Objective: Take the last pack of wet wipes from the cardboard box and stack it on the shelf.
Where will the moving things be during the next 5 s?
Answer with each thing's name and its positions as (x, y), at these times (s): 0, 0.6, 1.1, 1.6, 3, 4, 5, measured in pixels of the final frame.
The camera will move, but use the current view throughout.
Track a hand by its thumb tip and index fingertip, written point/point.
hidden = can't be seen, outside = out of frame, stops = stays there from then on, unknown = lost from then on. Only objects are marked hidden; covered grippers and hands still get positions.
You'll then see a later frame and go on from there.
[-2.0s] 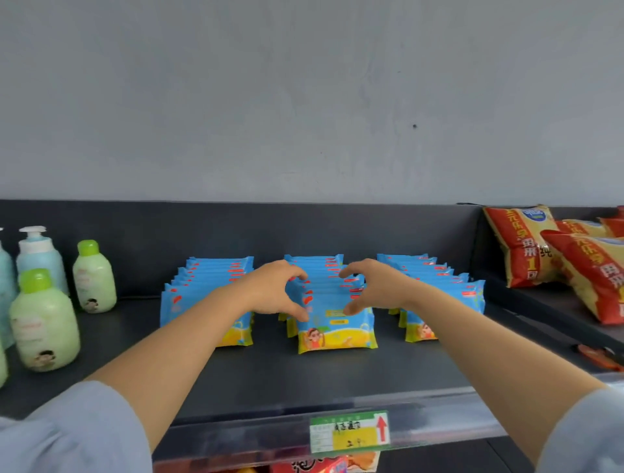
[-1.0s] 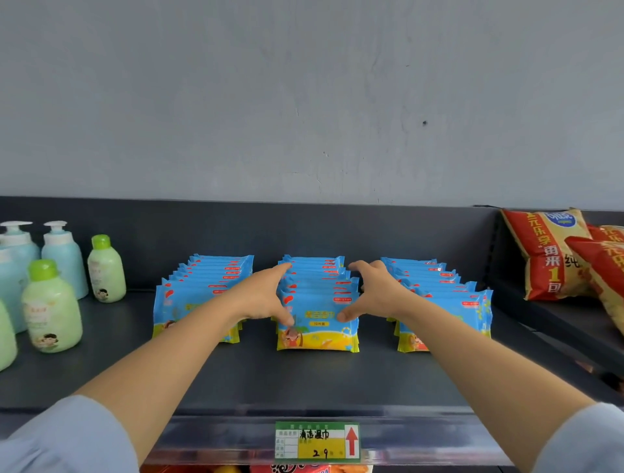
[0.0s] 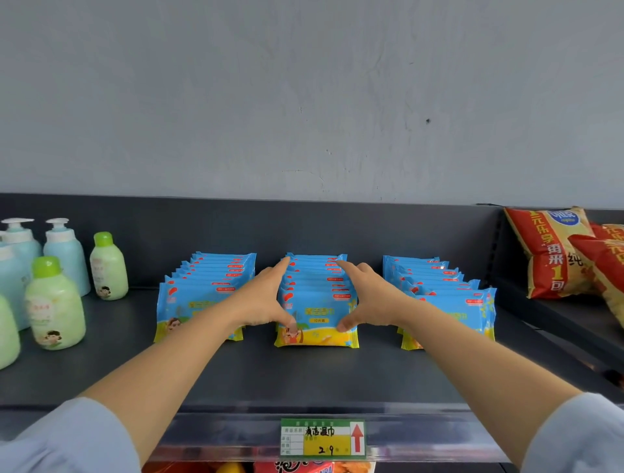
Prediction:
left hand: (297, 330)/(289, 257) (312, 278)/(279, 252) (293, 253)/(296, 262) (294, 248)/(296, 257) (296, 238)/(291, 254) (295, 237)/(287, 254) (302, 332)/(302, 270)
right hand: (335, 328)/(338, 260) (330, 277)/(342, 261) (350, 257)/(341, 265) (350, 255)/(343, 262) (348, 232)/(340, 255) (349, 236)/(342, 266) (342, 323)/(341, 284)

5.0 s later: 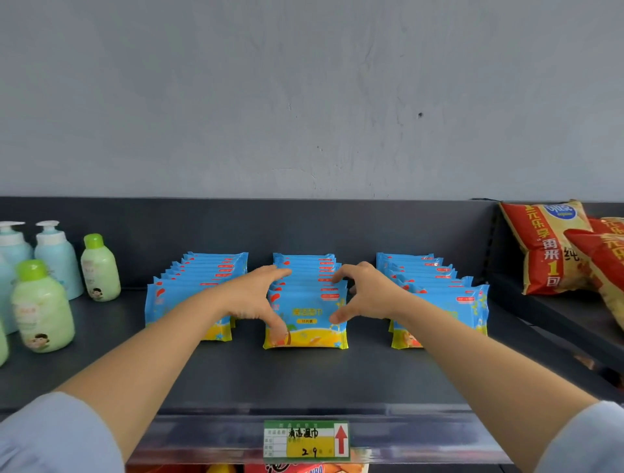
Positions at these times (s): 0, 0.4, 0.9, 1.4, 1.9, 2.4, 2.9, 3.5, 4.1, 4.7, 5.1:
left hand: (289, 332)/(291, 269) (288, 329)/(292, 272) (352, 300)/(352, 248) (421, 318)/(407, 271) (418, 309)/(409, 265) (418, 333)/(395, 275) (424, 337)/(394, 262) (422, 338)/(396, 258) (396, 263)/(404, 274) (391, 267)/(399, 275) (390, 266)/(399, 275)
right hand: (330, 322)/(331, 282) (330, 321)/(331, 278) (394, 277)/(404, 251) (455, 310)/(474, 274) (455, 310)/(458, 266) (451, 321)/(451, 265) (458, 330)/(458, 267) (459, 328)/(453, 276) (464, 259)/(454, 272) (456, 246)/(446, 273) (461, 241)/(443, 264)

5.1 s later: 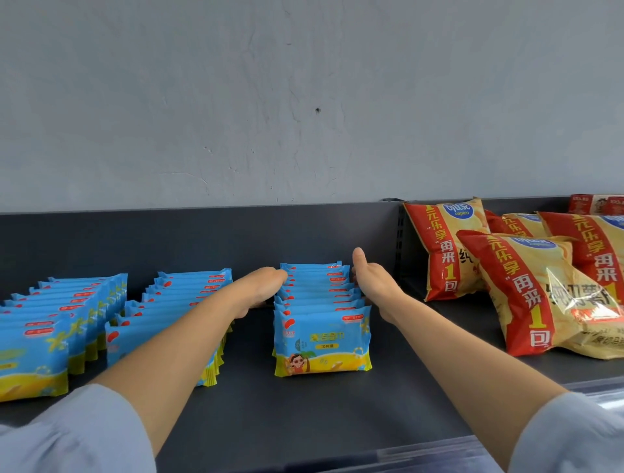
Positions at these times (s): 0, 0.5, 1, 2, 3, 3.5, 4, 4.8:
left hand: (282, 281)/(294, 290) (283, 279)/(295, 281) (283, 279)/(294, 280) (282, 281)/(295, 284) (274, 266)/(281, 272) (263, 286)/(265, 273) (287, 366)/(289, 334) outside
right hand: (356, 249)/(345, 273) (355, 245)/(344, 271) (353, 243)/(340, 269) (346, 243)/(333, 268) (337, 269)/(339, 263) (353, 295)/(358, 270) (421, 415)/(434, 357) unknown

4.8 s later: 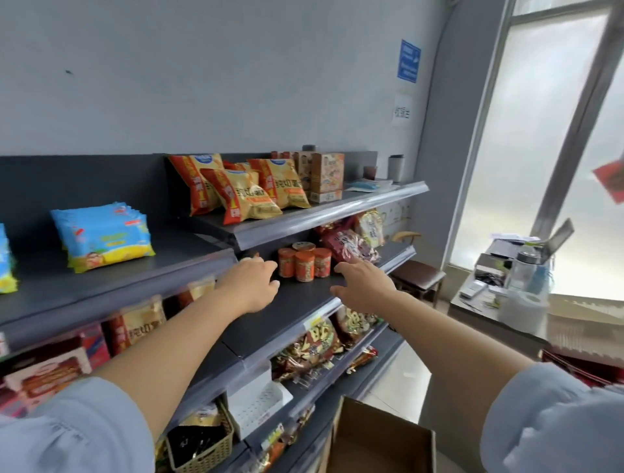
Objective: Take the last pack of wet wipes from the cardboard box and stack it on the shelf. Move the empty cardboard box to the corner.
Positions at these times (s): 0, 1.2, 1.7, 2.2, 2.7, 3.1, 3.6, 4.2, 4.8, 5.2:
open cardboard box: (380, 447) (380, 447) (382, 469) (384, 472) (421, 446) (484, 410) (607, 420) outside outside outside
left hand: (277, 277)/(272, 268) (340, 409)/(334, 402) (340, 467)/(321, 436) (345, 469)/(325, 435) (373, 422)/(362, 389) (430, 372)/(423, 342) (540, 358)/(536, 326) outside outside outside
right hand: (329, 285)/(337, 269) (415, 405)/(419, 397) (411, 440)/(412, 416) (412, 439)/(415, 422) (466, 420)/(467, 406) (547, 398)/(553, 388) outside outside outside outside

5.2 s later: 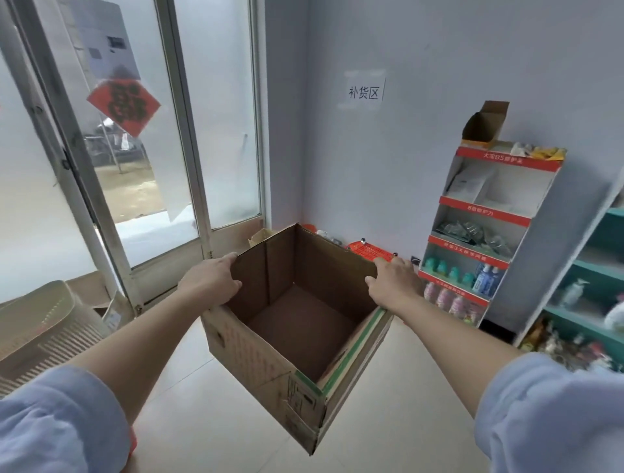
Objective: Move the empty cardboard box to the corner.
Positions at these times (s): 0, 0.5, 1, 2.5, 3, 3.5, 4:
open cardboard box: (297, 332) (341, 262) (356, 226) (374, 197) (373, 208) (373, 226) (371, 230)
left hand: (241, 279)/(237, 249) (301, 227)/(300, 211) (326, 197)/(325, 186) (354, 184)/(354, 178) (355, 201)/(355, 196) (355, 221)/(354, 215) (357, 227)/(352, 221)
right hand: (367, 274)/(376, 262) (388, 227)/(396, 219) (394, 201)/(399, 196) (400, 184)/(403, 182) (395, 200)/(398, 198) (392, 220)/(395, 217) (389, 226)/(392, 221)

